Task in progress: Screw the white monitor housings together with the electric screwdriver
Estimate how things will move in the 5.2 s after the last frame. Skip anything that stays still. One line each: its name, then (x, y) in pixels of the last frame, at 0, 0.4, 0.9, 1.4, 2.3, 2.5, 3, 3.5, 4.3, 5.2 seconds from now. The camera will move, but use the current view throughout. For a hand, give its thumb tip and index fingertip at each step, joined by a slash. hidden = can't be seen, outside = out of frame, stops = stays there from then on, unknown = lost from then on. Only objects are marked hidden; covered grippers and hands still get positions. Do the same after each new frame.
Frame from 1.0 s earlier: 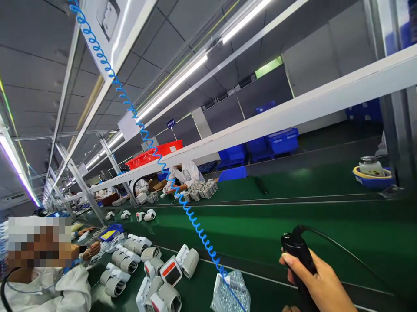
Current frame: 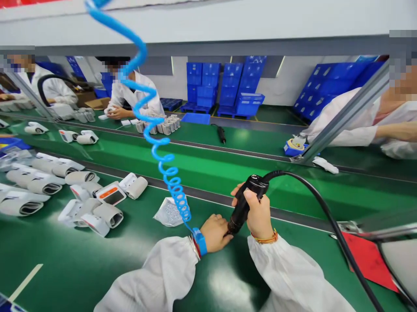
left hand: (233, 238)/(228, 232) (232, 237)/(228, 232) (234, 239)/(229, 231) (234, 238)/(228, 230) (236, 235)/(228, 228) (234, 232)/(228, 227) (235, 233)/(229, 225) stops
right hand: (245, 189)/(238, 189) (244, 188)/(239, 188) (245, 188)/(240, 188) (244, 188)/(240, 188) (258, 203)/(231, 192) (251, 208)/(227, 195) (245, 205)/(225, 193) (242, 201)/(226, 192) stops

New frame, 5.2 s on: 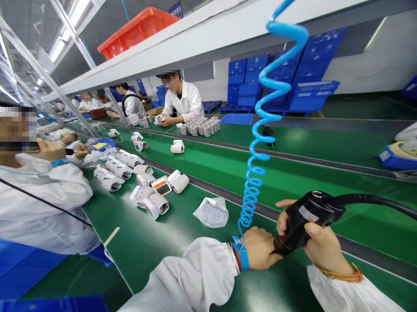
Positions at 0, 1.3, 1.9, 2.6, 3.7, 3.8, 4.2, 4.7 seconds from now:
black electric screwdriver: (306, 222) outside outside outside outside hidden hidden outside
white wrist monitor with grey cuff: (177, 147) (177, 147) (177, 147) (177, 147) (221, 155) (233, 158) (306, 255) (295, 255)
left hand: (286, 262)/(278, 245) (225, 205)/(223, 196) (236, 218)/(238, 220) (227, 209)/(234, 207) (216, 164)/(214, 150) (226, 169)/(223, 152) (275, 261)/(285, 231) (294, 284)/(290, 237)

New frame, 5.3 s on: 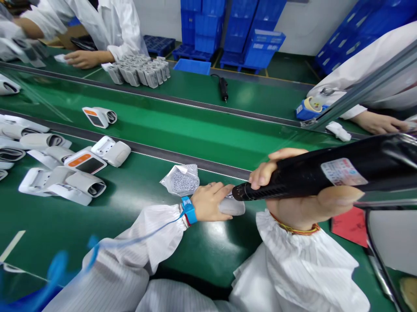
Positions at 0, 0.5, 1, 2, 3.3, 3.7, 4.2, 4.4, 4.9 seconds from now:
black electric screwdriver: (319, 173) (313, 172) (309, 171) outside (348, 183) (298, 177) (296, 178) (296, 178) (372, 183)
white wrist monitor with grey cuff: (231, 204) (230, 204) (230, 204) (358, 134) stops
white wrist monitor with grey cuff: (100, 117) (100, 117) (100, 117) (100, 117) (100, 117) (100, 117) (100, 117) (100, 117) (183, 133)
left hand: (233, 216)/(233, 187) (232, 216)/(233, 187) (232, 218)/(233, 186) (225, 141)/(213, 127) (221, 202)/(216, 200) (229, 207)/(219, 202) (228, 205)/(220, 202) (230, 210)/(224, 193) (187, 139)/(181, 127)
right hand: (350, 191)/(274, 157) (331, 197)/(270, 165) (321, 194)/(267, 165) outside/(373, 151) (414, 203)/(296, 161) (321, 184)/(260, 164) (321, 191)/(257, 166) (322, 190)/(260, 165) outside/(307, 158)

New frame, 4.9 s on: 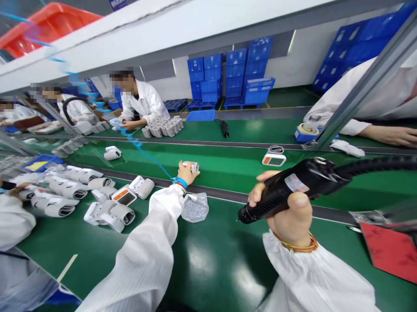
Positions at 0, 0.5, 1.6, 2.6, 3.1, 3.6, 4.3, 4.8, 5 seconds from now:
black electric screwdriver: (288, 189) (304, 191) (270, 191) (257, 192) (256, 192) (282, 188) (264, 177) (261, 178) (260, 179)
white wrist monitor with grey cuff: (192, 168) (218, 188) (229, 228) (235, 232) (236, 233) (237, 229) (226, 189) (249, 152) (249, 152)
left hand: (197, 172)/(192, 163) (212, 197)/(214, 192) (234, 242)/(230, 212) (235, 238)/(232, 213) (235, 237)/(232, 212) (236, 244)/(231, 210) (226, 200)/(216, 176) unknown
right hand: (297, 193)/(261, 178) (323, 201)/(270, 179) (288, 201)/(249, 183) (264, 203)/(239, 188) (265, 205)/(238, 188) (296, 190)/(265, 174) (257, 172)/(253, 173) (252, 172)/(252, 173) (251, 172)/(251, 173)

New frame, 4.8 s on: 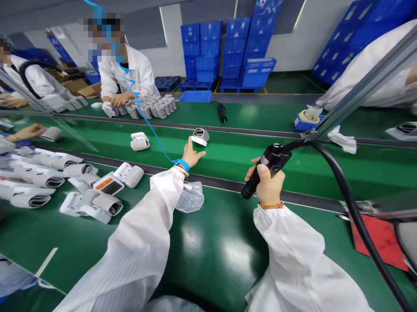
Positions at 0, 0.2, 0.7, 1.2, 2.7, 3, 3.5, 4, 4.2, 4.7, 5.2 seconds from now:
black electric screwdriver: (266, 169) (264, 169) (260, 171) (263, 170) (253, 184) (257, 185) (292, 183) (297, 179) (311, 181) (334, 194) (288, 190)
white wrist monitor with grey cuff: (139, 141) (139, 141) (139, 141) (139, 141) (139, 141) (139, 141) (139, 141) (203, 146) (220, 156) (235, 225) (231, 224)
right hand: (257, 163)/(254, 162) (256, 163)/(253, 162) (250, 166)/(249, 164) (253, 164)/(251, 163) (258, 179)/(236, 174) (262, 181)/(237, 174) (304, 174)/(262, 166) (310, 171)/(268, 163) (336, 176)/(278, 164) (391, 210)/(288, 176) (307, 199)/(255, 177)

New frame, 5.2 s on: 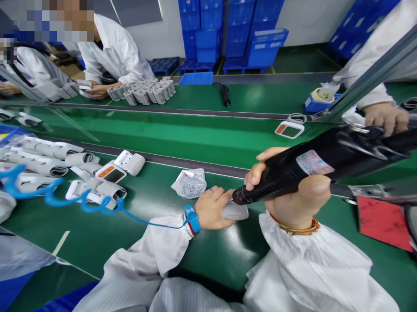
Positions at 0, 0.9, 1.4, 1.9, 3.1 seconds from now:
black electric screwdriver: (301, 171) (284, 170) (311, 169) (289, 148) (287, 148)
white wrist monitor with grey cuff: (235, 209) (236, 208) (237, 208) (216, 198) (182, 131)
left hand: (236, 216)/(235, 192) (235, 216)/(235, 193) (237, 218)/(235, 190) (220, 209)/(210, 183) (188, 131)/(182, 129)
right hand: (327, 180)/(262, 159) (293, 185)/(251, 168) (344, 191)/(270, 161) (279, 140)/(278, 141) (275, 142)/(273, 143)

